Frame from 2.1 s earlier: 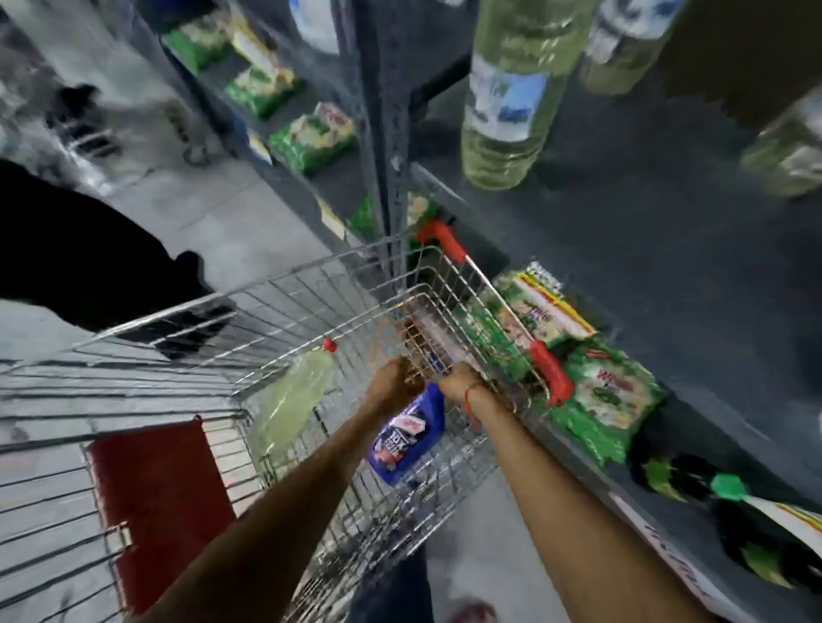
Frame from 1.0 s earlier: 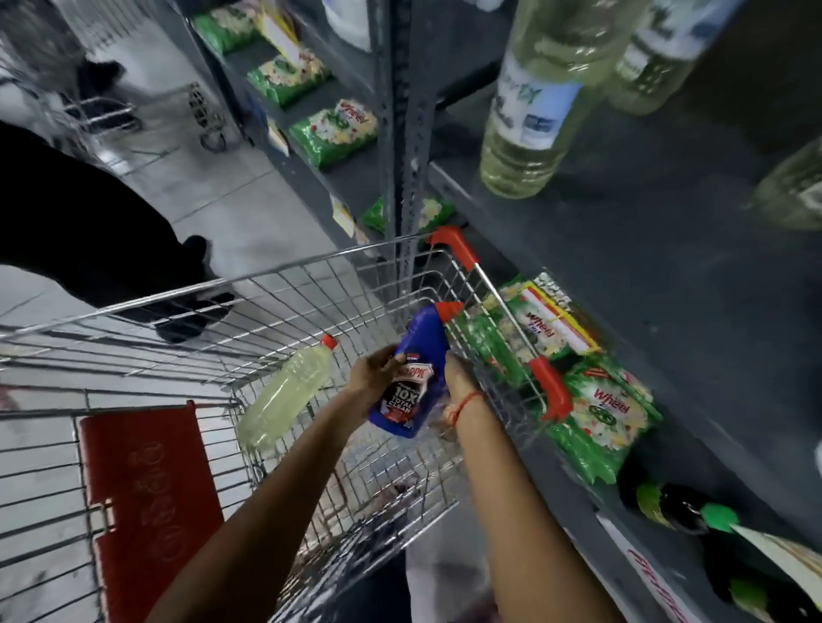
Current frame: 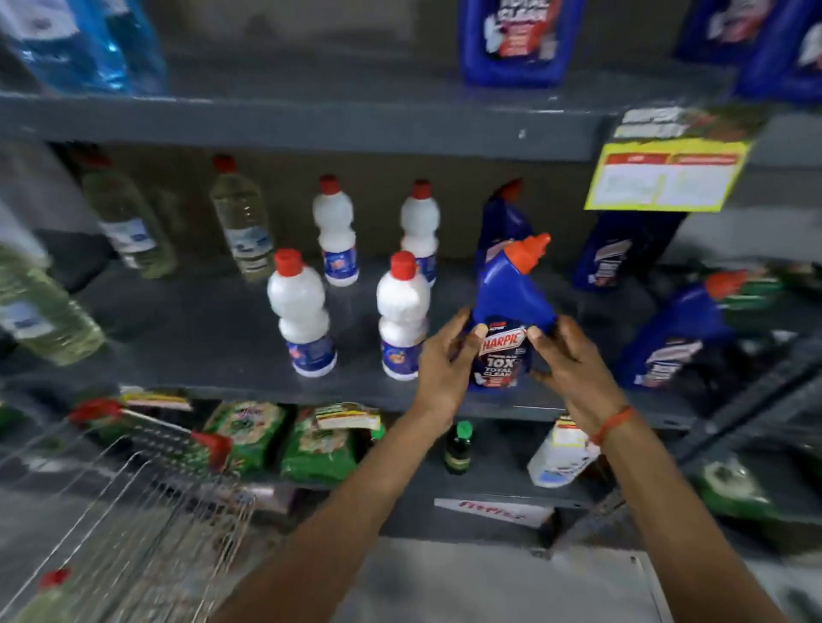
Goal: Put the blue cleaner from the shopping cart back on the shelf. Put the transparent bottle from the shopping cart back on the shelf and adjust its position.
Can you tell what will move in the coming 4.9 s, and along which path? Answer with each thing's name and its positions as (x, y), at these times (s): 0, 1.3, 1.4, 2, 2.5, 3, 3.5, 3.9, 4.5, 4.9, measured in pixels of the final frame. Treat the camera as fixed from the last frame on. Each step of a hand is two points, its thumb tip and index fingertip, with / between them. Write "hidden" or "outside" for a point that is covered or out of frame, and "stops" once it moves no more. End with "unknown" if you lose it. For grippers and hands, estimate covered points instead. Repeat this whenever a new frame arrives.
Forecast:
blue Harpic cleaner bottle: (509, 317) hidden hidden hidden hidden hidden hidden (468, 252) stops
transparent bottle with red cap: (45, 604) (45, 604) (45, 604) outside outside (9, 479) (116, 308) (176, 299) (181, 298) (191, 299)
left hand: (478, 329)/(476, 314) (63, 468)/(75, 445) outside/(11, 493) outside outside outside (75, 340)/(69, 310) (169, 352)/(150, 284) (170, 359)/(163, 331) (177, 358)/(173, 328)
right hand: (529, 331)/(526, 314) (129, 449)/(144, 430) (57, 492)/(71, 476) outside/(58, 607) (66, 597)/(85, 591) (99, 460)/(122, 474) (90, 315)/(107, 289) (131, 318)/(179, 279) (160, 351)/(196, 314) (192, 348)/(209, 314)

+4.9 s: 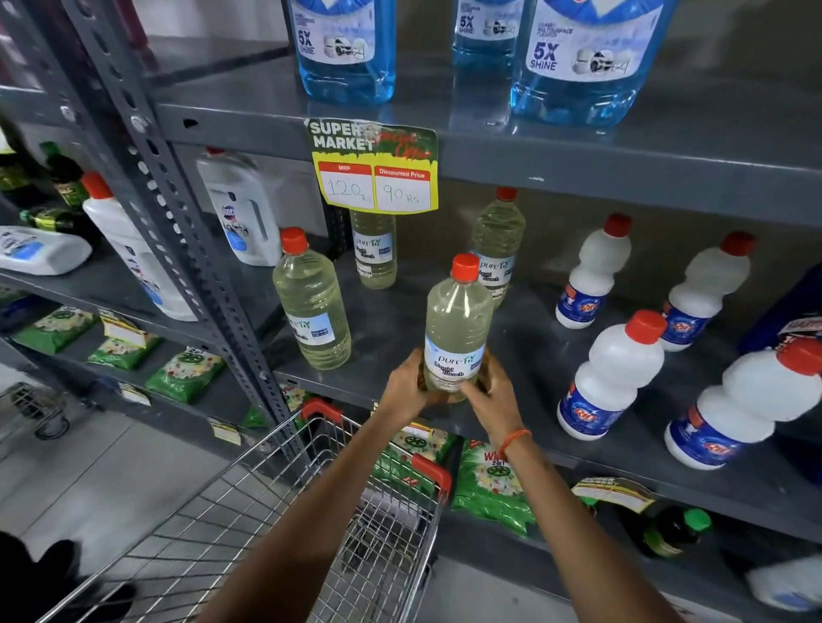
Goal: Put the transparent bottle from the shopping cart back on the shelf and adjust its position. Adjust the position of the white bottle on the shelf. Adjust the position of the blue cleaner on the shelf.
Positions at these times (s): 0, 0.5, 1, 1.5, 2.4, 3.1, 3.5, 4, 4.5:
transparent bottle with red cap: (457, 329) (464, 330) (466, 327) (475, 329) (461, 339) stops
white bottle with red cap: (613, 376) (613, 376) (613, 376) (613, 376) (613, 376) (590, 369) (593, 368) (596, 368) (635, 379)
white bottle with red cap: (745, 405) (745, 405) (745, 405) (745, 405) (745, 405) (722, 399) (734, 402) (747, 404) (747, 404)
left hand: (464, 397)/(436, 356) (381, 369)/(328, 338) (348, 355)/(307, 333) (350, 356)/(310, 335) (562, 415)/(505, 358) (620, 430)/(572, 387) (626, 433)/(562, 379) (621, 420)/(565, 380) outside
right hand: (459, 383)/(471, 348) (430, 395)/(471, 355) (425, 380)/(476, 358) (428, 382)/(477, 362) (626, 411)/(648, 381) (680, 452)/(717, 432) (681, 452)/(724, 424) outside outside

